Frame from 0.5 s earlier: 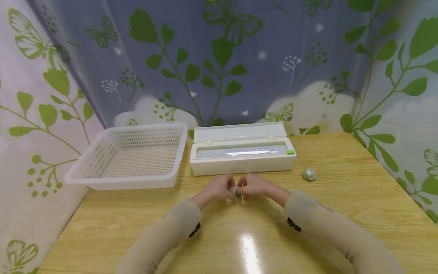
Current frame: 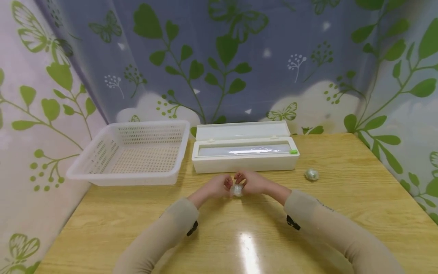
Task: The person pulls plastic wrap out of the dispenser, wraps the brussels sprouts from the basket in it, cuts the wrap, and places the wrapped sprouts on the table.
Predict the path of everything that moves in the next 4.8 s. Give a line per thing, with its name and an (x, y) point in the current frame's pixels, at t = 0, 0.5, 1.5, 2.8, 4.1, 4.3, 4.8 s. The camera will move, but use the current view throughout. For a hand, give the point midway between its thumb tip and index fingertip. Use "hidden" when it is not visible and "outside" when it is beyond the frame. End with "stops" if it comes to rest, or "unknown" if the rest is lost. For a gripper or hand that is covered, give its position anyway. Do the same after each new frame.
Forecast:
brussels sprout in plastic wrap: (237, 190) (238, 186) (237, 187) (238, 186) (238, 176) stops
left hand: (232, 189) (234, 187) (232, 188) (236, 183) (237, 175) stops
right hand: (239, 186) (235, 185) (235, 184) (239, 180) (241, 172) stops

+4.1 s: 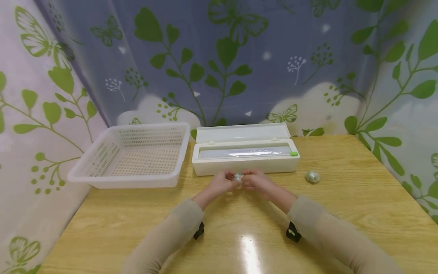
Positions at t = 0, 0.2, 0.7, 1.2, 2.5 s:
brussels sprout in plastic wrap: (238, 178) (239, 178) (238, 177) (241, 177) (314, 190)
left hand: (238, 177) (238, 177) (238, 175) (239, 175) (224, 188)
right hand: (241, 174) (242, 176) (239, 176) (237, 176) (309, 187)

